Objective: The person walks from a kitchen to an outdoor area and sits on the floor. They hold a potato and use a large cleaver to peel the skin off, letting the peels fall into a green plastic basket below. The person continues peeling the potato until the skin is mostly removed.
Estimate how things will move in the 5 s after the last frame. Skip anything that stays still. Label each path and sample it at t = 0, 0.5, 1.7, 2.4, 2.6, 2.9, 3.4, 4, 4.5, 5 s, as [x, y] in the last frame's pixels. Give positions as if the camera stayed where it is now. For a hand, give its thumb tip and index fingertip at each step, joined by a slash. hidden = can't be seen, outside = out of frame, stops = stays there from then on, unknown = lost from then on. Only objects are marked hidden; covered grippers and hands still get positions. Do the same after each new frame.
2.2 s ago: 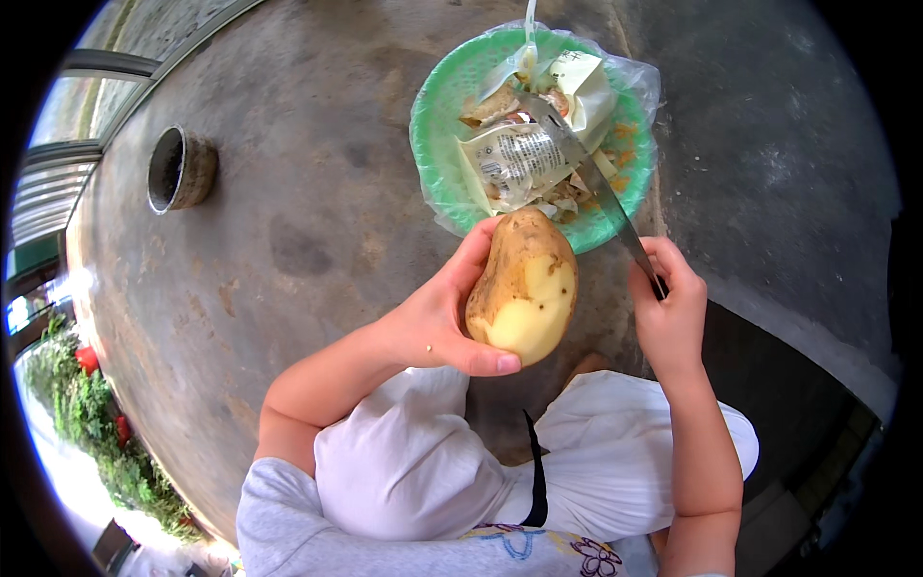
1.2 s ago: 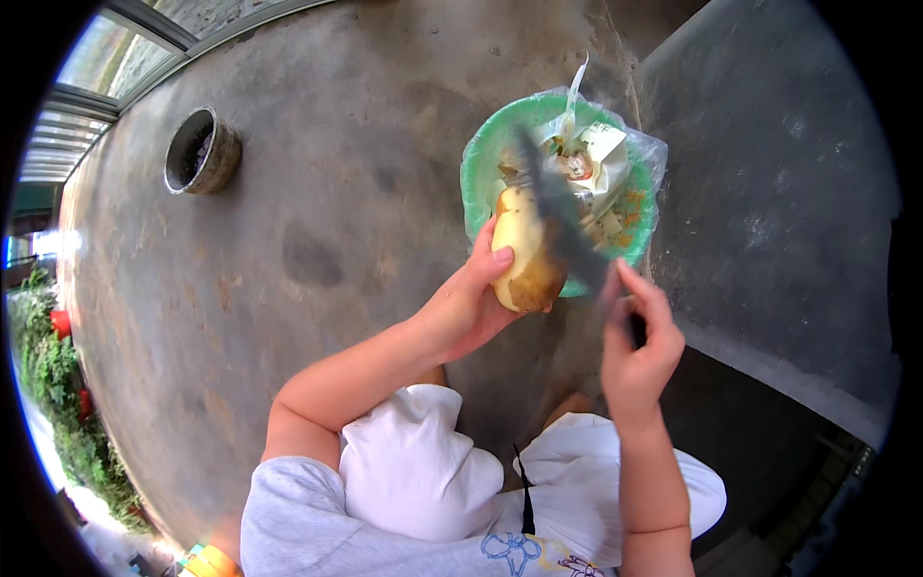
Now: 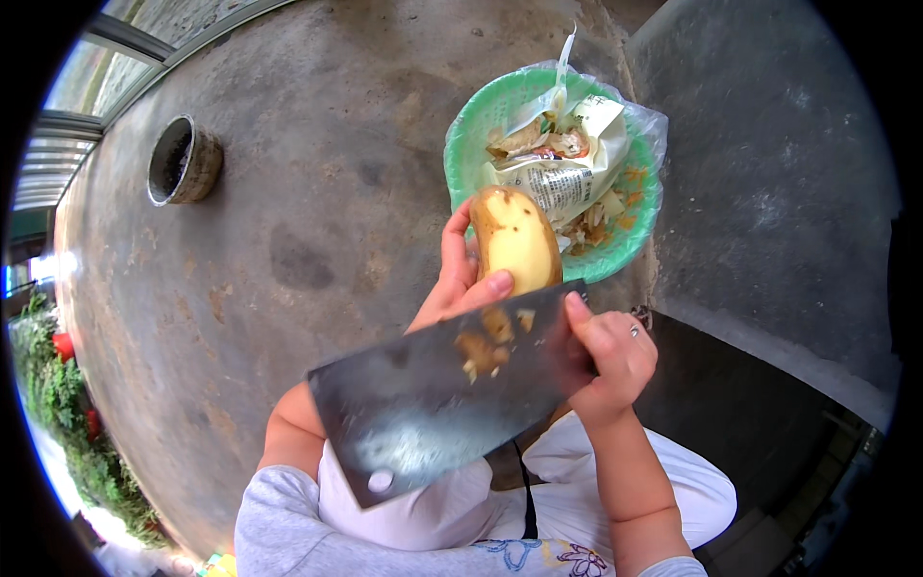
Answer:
partly peeled potato: [516, 244] [489, 246] [494, 254] [470, 242] [447, 249] [477, 242] [486, 246] [483, 246] [471, 240] [467, 243]
large steel cleaver: [450, 389] [417, 396] [428, 382] [474, 348] [538, 261] [428, 384] [420, 390] [448, 364] [479, 340] [548, 242]
left hand: [508, 259]/[471, 192] [479, 260]/[456, 206] [471, 259]/[484, 233] [458, 263]/[488, 232] [436, 273]/[475, 217] [466, 254]/[468, 220] [479, 263]/[473, 215] [479, 268]/[471, 223] [476, 302]/[488, 248] [469, 263]/[453, 201]
right hand: [562, 323]/[568, 295] [526, 332]/[531, 312] [542, 318]/[548, 297] [572, 305]/[577, 274] [593, 286]/[601, 257] [547, 321]/[548, 293] [533, 321]/[530, 305] [562, 309]/[567, 286] [581, 304]/[589, 273] [600, 287]/[609, 259]

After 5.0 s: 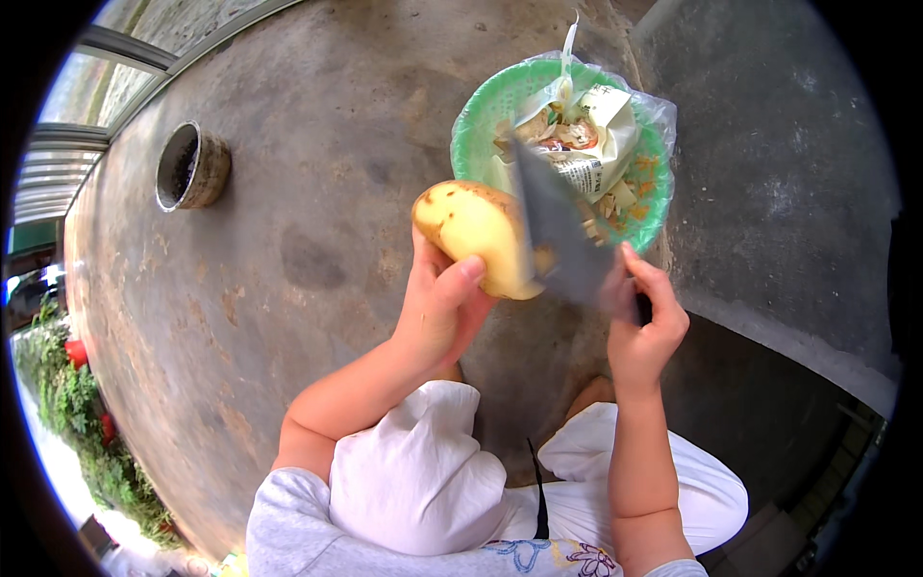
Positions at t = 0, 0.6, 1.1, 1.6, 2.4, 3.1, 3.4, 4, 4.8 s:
partly peeled potato: [476, 238] [492, 236] [490, 212] [505, 247] [508, 250] [496, 226] [506, 264] [497, 229] [495, 235]
large steel cleaver: [560, 235] [421, 383] [491, 310] [438, 407] [438, 406] [506, 327] [573, 193] [422, 395] [432, 395]
left hand: [477, 258]/[461, 196] [516, 270]/[477, 177] [506, 331]/[494, 217] [539, 299]/[481, 183] [539, 313]/[489, 188] [513, 299]/[485, 183] [503, 323]/[490, 187] [510, 285]/[469, 177] [510, 288]/[476, 176]
right hand: [613, 280]/[622, 251] [550, 314]/[542, 282] [597, 291]/[600, 254] [555, 328]/[546, 303] [555, 330]/[546, 302] [596, 287]/[595, 258] [620, 276]/[622, 241] [543, 329]/[541, 299] [564, 315]/[551, 294]

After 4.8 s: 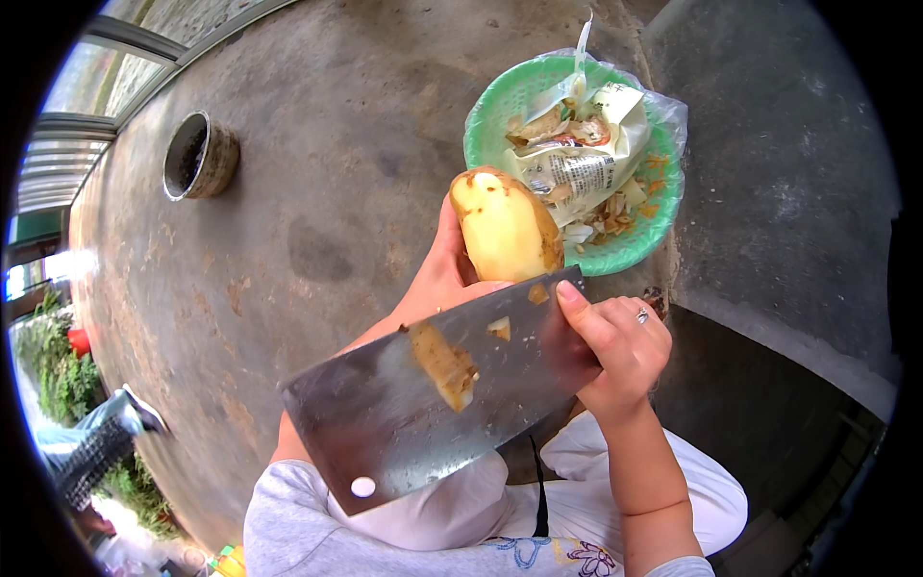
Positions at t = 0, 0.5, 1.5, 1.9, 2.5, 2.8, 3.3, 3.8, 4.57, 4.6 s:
partly peeled potato: [506, 228] [506, 232] [515, 220] [509, 221] [502, 234] [499, 230] [496, 226] [489, 220] [501, 209] [502, 214]
large steel cleaver: [440, 387] [470, 367] [453, 374] [421, 376] [424, 382] [442, 357] [441, 365] [449, 340] [450, 324] [438, 344]
left hand: [521, 281]/[489, 169] [517, 281]/[489, 169] [524, 240]/[506, 181] [507, 247]/[495, 174] [432, 216]/[488, 195] [443, 228]/[479, 204] [484, 256]/[460, 189] [445, 195]/[439, 173] [493, 289]/[482, 201] [493, 289]/[483, 201]
right hand: [574, 309]/[563, 287] [590, 289]/[588, 262] [587, 308]/[584, 277] [550, 320]/[555, 284] [553, 317]/[557, 287] [569, 302]/[575, 269] [577, 302]/[573, 271] [579, 289]/[578, 253] [580, 293]/[588, 258] [570, 301]/[578, 266]

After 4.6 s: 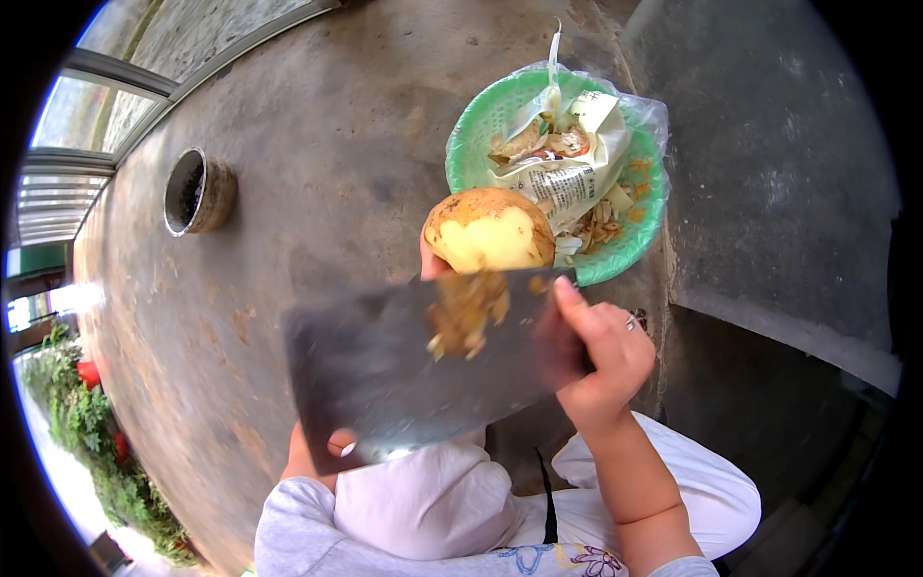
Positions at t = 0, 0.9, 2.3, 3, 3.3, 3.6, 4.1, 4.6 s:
partly peeled potato: [487, 234] [491, 249] [477, 198] [478, 236] [473, 239] [447, 254] [483, 241] [477, 238]
large steel cleaver: [433, 364] [438, 377] [484, 289] [441, 347] [468, 345] [539, 242] [425, 380] [471, 347]
left hand: [482, 307]/[470, 222] [484, 278]/[486, 207] [483, 277]/[433, 211] [482, 282]/[438, 207] [494, 297]/[440, 221] [496, 299]/[426, 208] [433, 238]/[473, 209] [473, 305]/[491, 250]
right hand: [560, 313]/[562, 278] [564, 316]/[567, 283] [586, 289]/[587, 254] [559, 300]/[560, 265] [575, 296]/[575, 266] [603, 271]/[609, 246] [547, 316]/[544, 284] [579, 298]/[579, 267]

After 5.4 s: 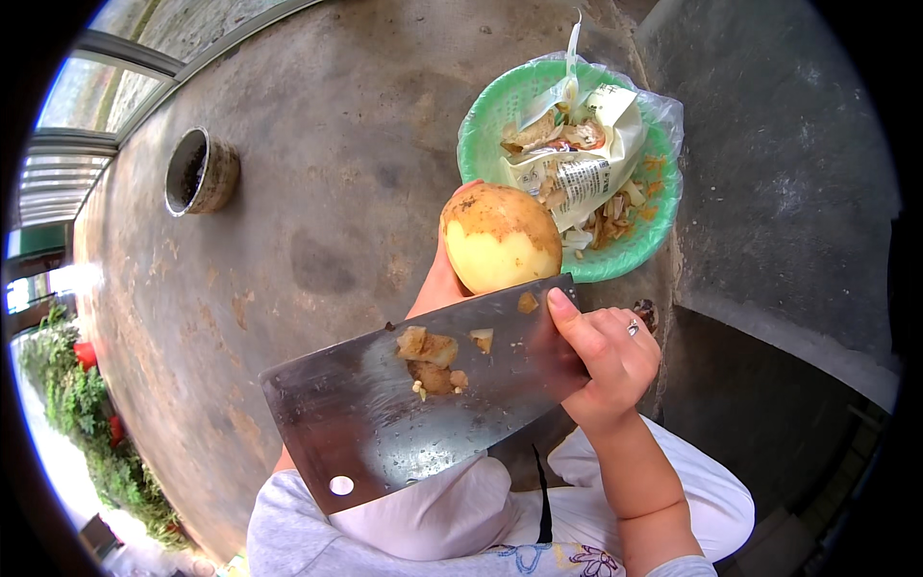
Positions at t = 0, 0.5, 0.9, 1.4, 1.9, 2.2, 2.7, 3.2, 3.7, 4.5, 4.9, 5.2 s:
partly peeled potato: [502, 238] [502, 241] [494, 230] [490, 190] [505, 231] [503, 228] [503, 228] [497, 237] [507, 235] [523, 244] [512, 271] [550, 285]
large steel cleaver: [425, 391] [445, 379] [473, 346] [507, 274] [442, 366] [465, 348] [481, 339] [571, 218] [447, 382] [518, 366] [541, 357] [530, 406]
left hand: [505, 251]/[486, 181] [488, 283]/[485, 195] [482, 334]/[497, 238] [505, 307]/[469, 194] [468, 219]/[481, 186] [467, 229]/[474, 189] [495, 259]/[474, 193] [533, 300]/[480, 174] [538, 276]/[479, 169] [558, 326]/[495, 200] [551, 346]/[479, 224] [577, 349]/[519, 228]
right hand: [554, 325]/[550, 295] [570, 310]/[569, 281] [586, 297]/[584, 264] [609, 278]/[609, 246] [564, 302]/[560, 274] [583, 287]/[579, 259] [595, 285]/[590, 256] [626, 265]/[636, 233] [562, 311]/[554, 286] [627, 275]/[613, 254] [627, 273]/[623, 250] [612, 320]/[602, 307]

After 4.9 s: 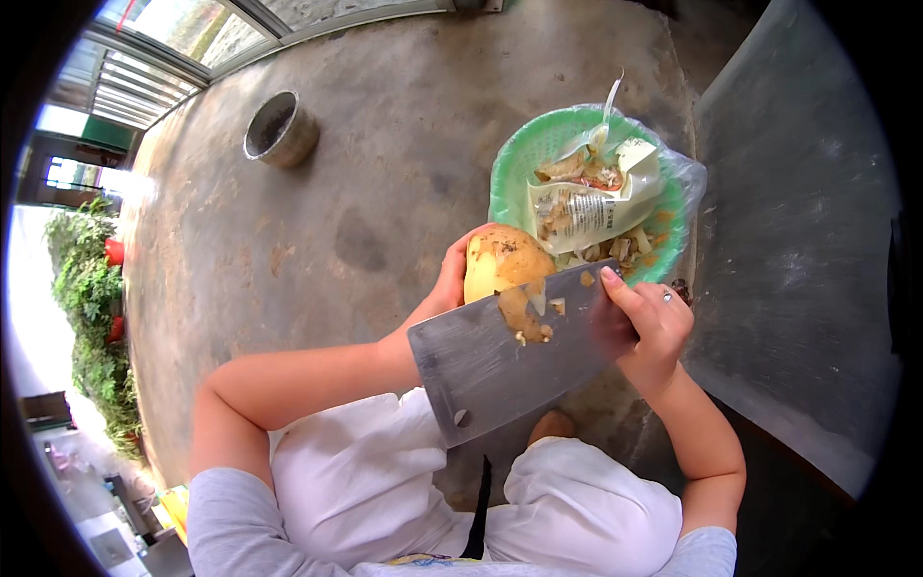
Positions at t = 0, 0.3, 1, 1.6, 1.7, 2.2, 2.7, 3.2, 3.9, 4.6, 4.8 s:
partly peeled potato: [506, 265] [537, 290] [540, 266] [542, 282] [544, 285] [542, 280] [538, 313] [556, 273] [551, 264] [544, 309] [556, 273]
large steel cleaver: [512, 349] [489, 390] [489, 381] [488, 395] [498, 389] [526, 372] [586, 282] [483, 378] [527, 348] [587, 278] [499, 366]
left hand: [520, 336]/[492, 225] [545, 349]/[526, 238] [554, 329]/[531, 214] [544, 350]/[541, 223] [543, 357]/[544, 227] [539, 349]/[543, 229] [525, 379]/[544, 236] [561, 331]/[554, 222] [552, 333]/[540, 229] [546, 363]/[558, 240] [550, 325]/[554, 237]
right hand: [611, 299]/[603, 269] [588, 340]/[575, 315] [597, 326]/[581, 291] [597, 341]/[586, 311] [606, 337]/[597, 308] [628, 318]/[618, 294] [650, 302]/[650, 273] [588, 341]/[582, 308] [628, 314]/[623, 285] [646, 307]/[646, 275] [610, 337]/[602, 299]

